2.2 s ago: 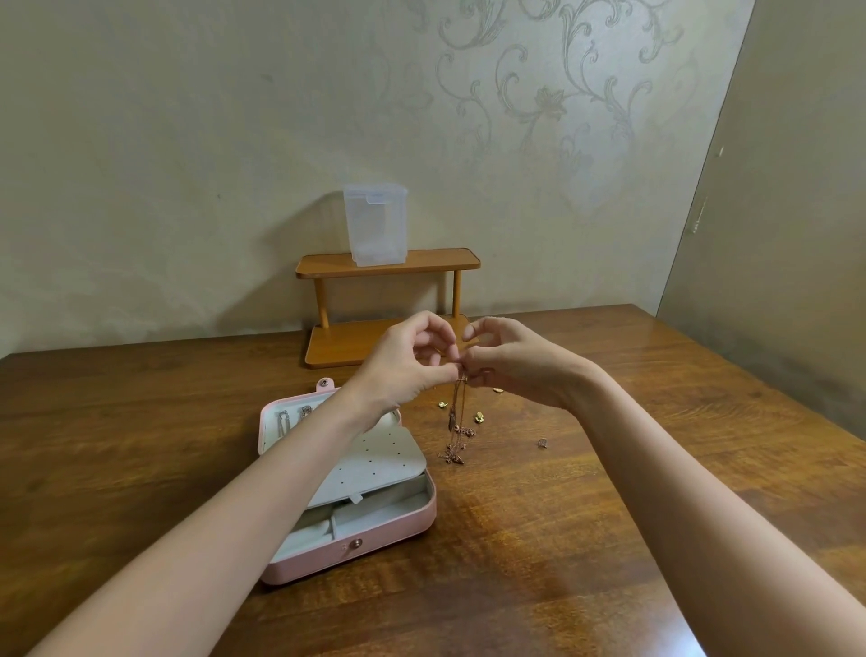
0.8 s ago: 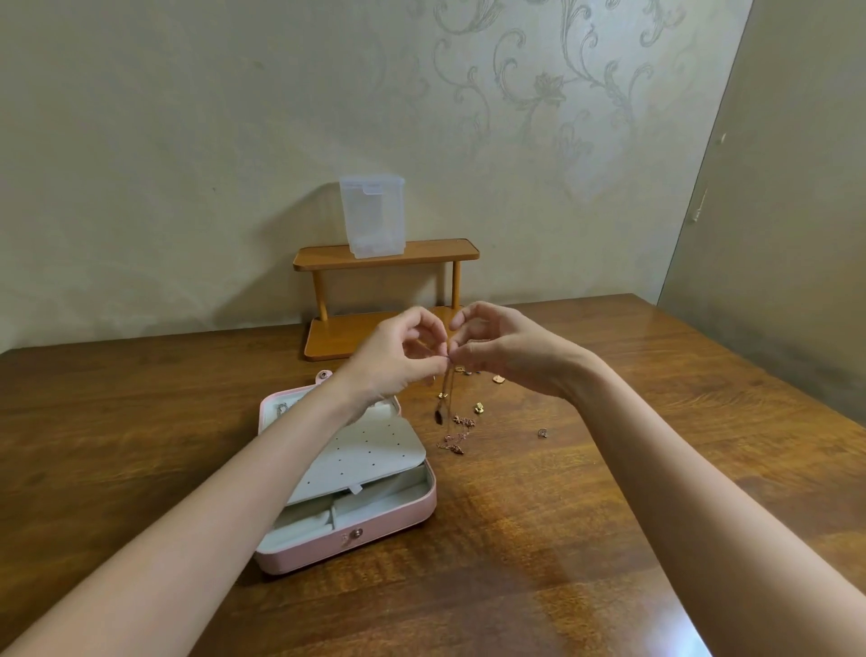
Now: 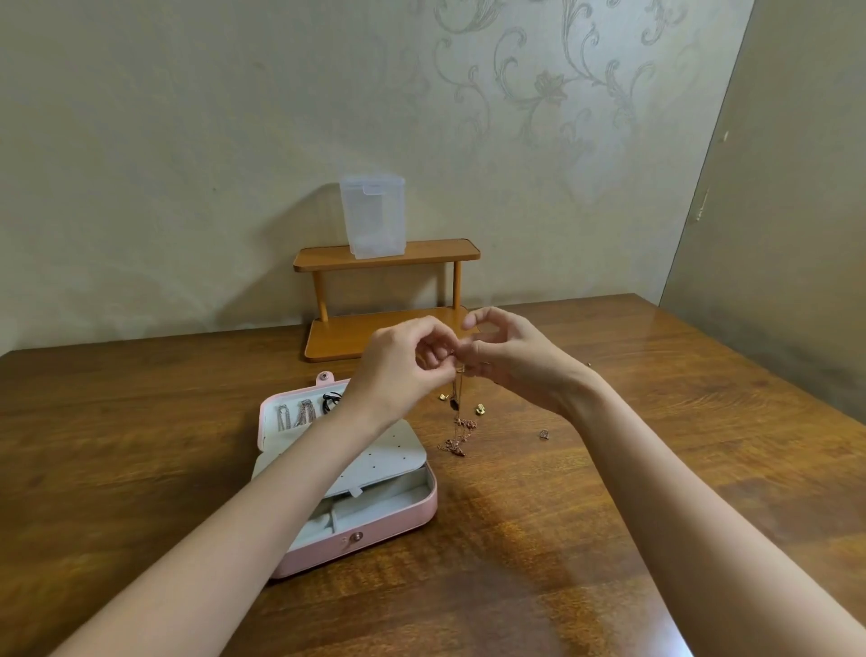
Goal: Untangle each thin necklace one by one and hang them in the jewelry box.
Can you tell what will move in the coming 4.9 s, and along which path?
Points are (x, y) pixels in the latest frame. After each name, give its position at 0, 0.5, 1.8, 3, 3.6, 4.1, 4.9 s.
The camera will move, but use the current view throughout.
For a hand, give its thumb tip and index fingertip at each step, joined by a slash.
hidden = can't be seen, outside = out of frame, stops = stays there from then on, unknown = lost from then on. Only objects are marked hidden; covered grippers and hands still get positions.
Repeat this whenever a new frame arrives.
thin necklace with dark pendant: (457, 393) (445, 388) (446, 407) (385, 332) (378, 321) (377, 326) (374, 333)
left hand: (453, 359)/(461, 346) (448, 348)/(447, 347) (456, 373)/(454, 351) (380, 290)/(371, 281) (374, 281)/(378, 269) (375, 281)/(375, 279) (379, 290)/(377, 289)
right hand: (455, 352)/(458, 330) (459, 339)/(463, 319) (444, 367)/(445, 355) (381, 285)/(375, 258) (377, 289)/(378, 293) (375, 288)/(375, 285) (375, 287)/(375, 264)

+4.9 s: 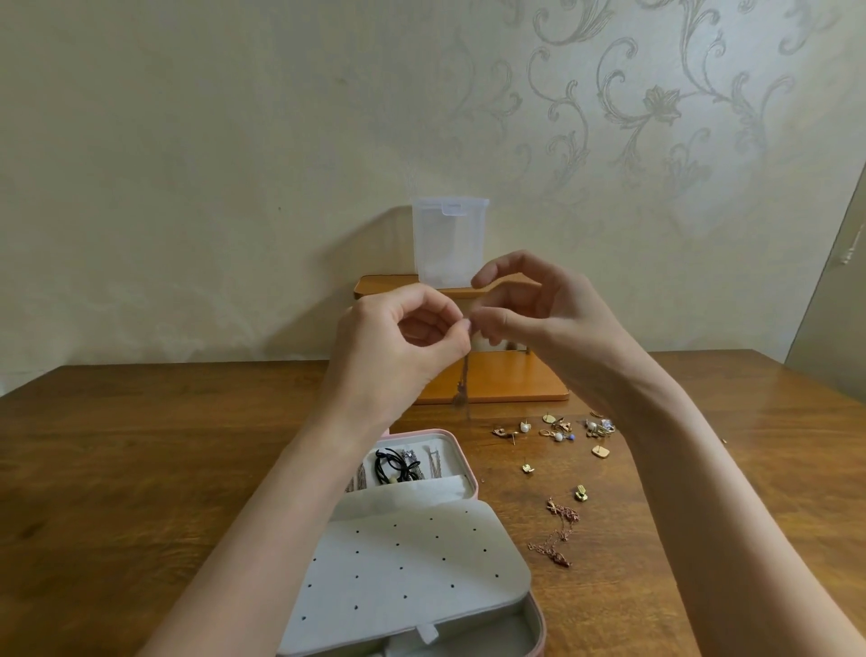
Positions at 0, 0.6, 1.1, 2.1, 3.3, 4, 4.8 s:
thin necklace with dark pendant: (463, 382) (458, 402) (459, 408) (453, 414) (436, 408) (467, 413) (439, 406)
left hand: (472, 324)/(473, 322) (470, 341)/(441, 301) (470, 347)/(438, 304) (466, 344)/(429, 310) (455, 334)/(417, 295) (466, 357)/(444, 304) (453, 335)/(423, 280)
right hand: (468, 319)/(471, 289) (455, 336)/(467, 301) (451, 343)/(465, 302) (448, 344)/(456, 301) (441, 332)/(458, 305) (474, 351)/(467, 310) (452, 332)/(460, 296)

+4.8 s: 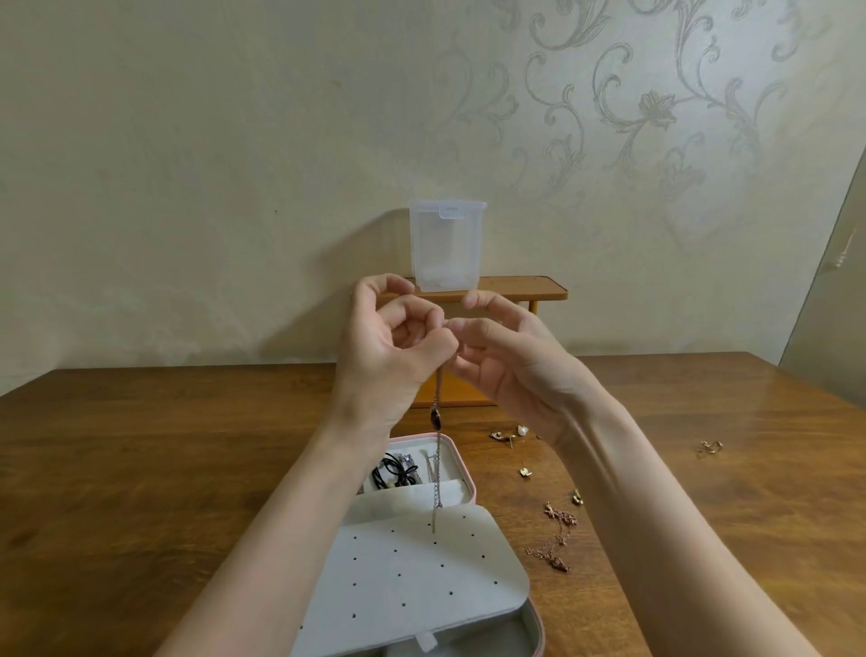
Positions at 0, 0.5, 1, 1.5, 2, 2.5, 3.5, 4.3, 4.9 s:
thin necklace with dark pendant: (437, 410) (453, 428) (449, 421) (443, 413) (450, 411) (452, 411) (456, 429) (449, 435) (450, 436)
left hand: (451, 339)/(421, 284) (472, 365)/(442, 309) (461, 351)/(429, 306) (453, 343)/(427, 308) (462, 346)/(432, 313) (456, 349)/(448, 332) (471, 364)/(438, 376) (457, 374)/(436, 382) (469, 377)/(442, 387)
right hand: (450, 336)/(458, 300) (456, 362)/(466, 319) (450, 348)/(464, 314) (446, 345)/(451, 303) (447, 346)/(462, 303) (443, 343)/(457, 308) (458, 365)/(458, 332) (451, 374)/(450, 325) (460, 391)/(447, 345)

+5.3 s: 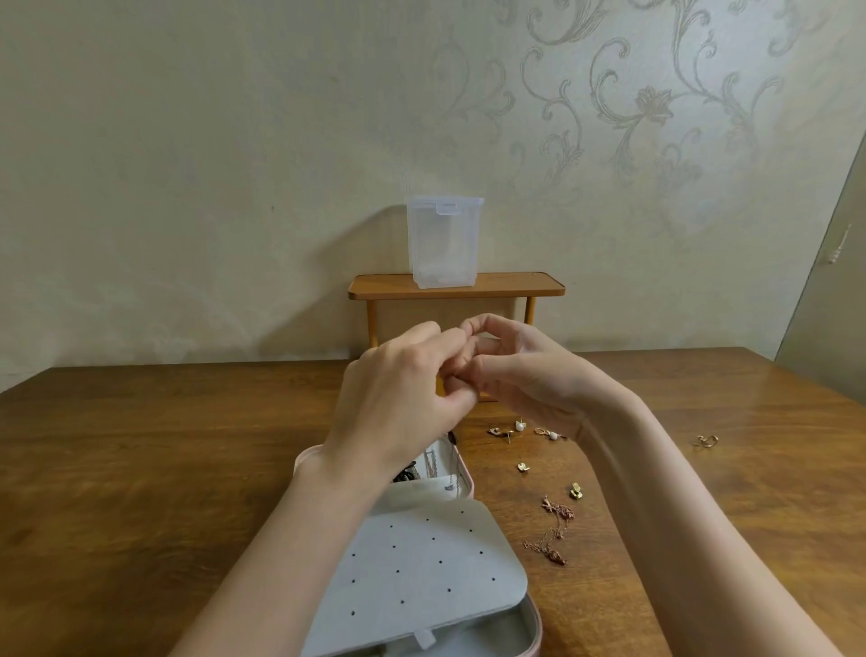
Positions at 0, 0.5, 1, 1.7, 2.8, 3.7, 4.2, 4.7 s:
thin necklace with dark pendant: (452, 436) (483, 397) (480, 425) (452, 443) (450, 405) (452, 418) (459, 405) (452, 430)
left hand: (463, 376)/(453, 376) (458, 357)/(460, 359) (465, 378)/(457, 374) (466, 375)/(448, 375) (453, 349)/(437, 363) (463, 366)/(459, 379) (463, 356)/(456, 374) (460, 379)/(444, 393)
right hand: (457, 379)/(451, 345) (487, 364)/(476, 322) (465, 375)/(462, 336) (455, 377)/(446, 338) (450, 349)/(455, 306) (460, 367)/(463, 332) (464, 355)/(469, 317) (449, 373)/(456, 336)

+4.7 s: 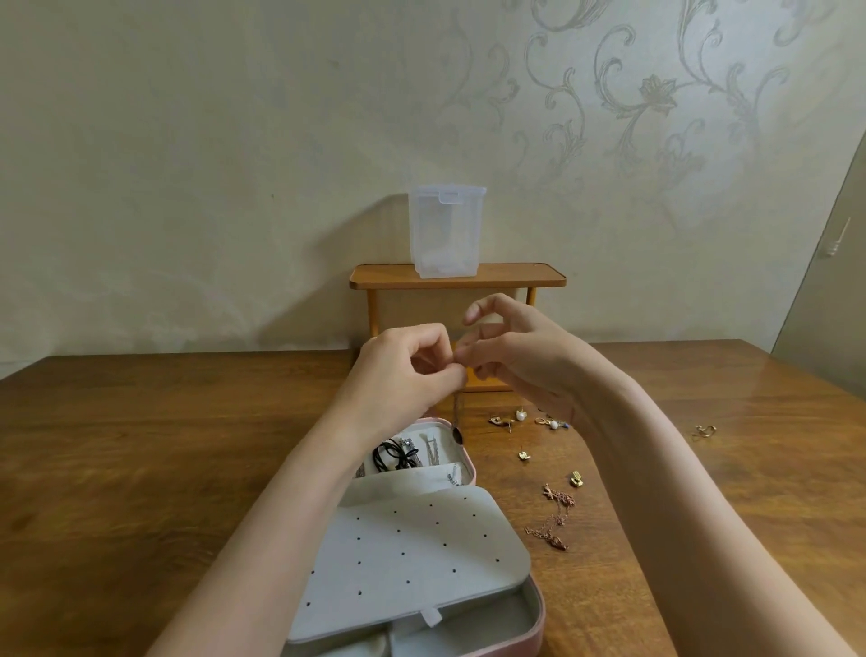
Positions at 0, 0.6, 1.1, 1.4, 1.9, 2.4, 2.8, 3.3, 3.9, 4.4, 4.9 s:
thin necklace with dark pendant: (456, 417) (458, 402) (458, 424) (464, 407) (452, 390) (445, 382) (454, 411) (441, 381) (427, 372) (448, 407) (462, 410)
left hand: (464, 367)/(448, 380) (456, 350)/(447, 366) (458, 372)/(461, 350) (466, 363)/(467, 353) (444, 345)/(437, 321) (440, 341)/(449, 341) (444, 366)/(444, 368) (435, 335)/(432, 335) (403, 326)/(408, 356) (423, 358)/(422, 355) (388, 316)/(413, 342)
right hand: (453, 361)/(459, 324) (452, 356)/(463, 320) (452, 370)/(462, 341) (459, 361)/(468, 334) (452, 344)/(464, 322) (450, 334)/(465, 316) (455, 352)/(476, 332) (439, 346)/(457, 328) (437, 350)/(450, 335) (444, 378)/(442, 400) (463, 376)/(453, 390)

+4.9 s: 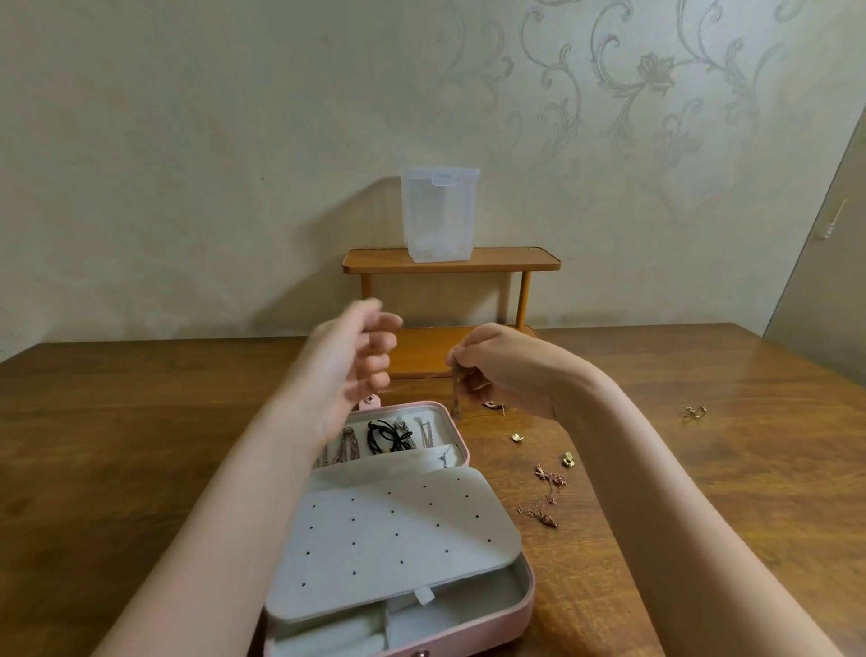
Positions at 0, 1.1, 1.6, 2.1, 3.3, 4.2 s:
thin necklace with dark pendant: (455, 393) (445, 399) (446, 393) (436, 353) (430, 356) (405, 348)
left hand: (381, 299)/(406, 325) (442, 349)/(448, 354) (443, 360)/(445, 351) (415, 321)/(413, 318) (366, 278)/(420, 385) (344, 329)/(348, 397)
right hand: (456, 359)/(445, 373) (441, 368)/(437, 358) (473, 339)/(472, 359) (475, 304)/(472, 312) (494, 318)/(496, 316) (548, 257)/(534, 253)

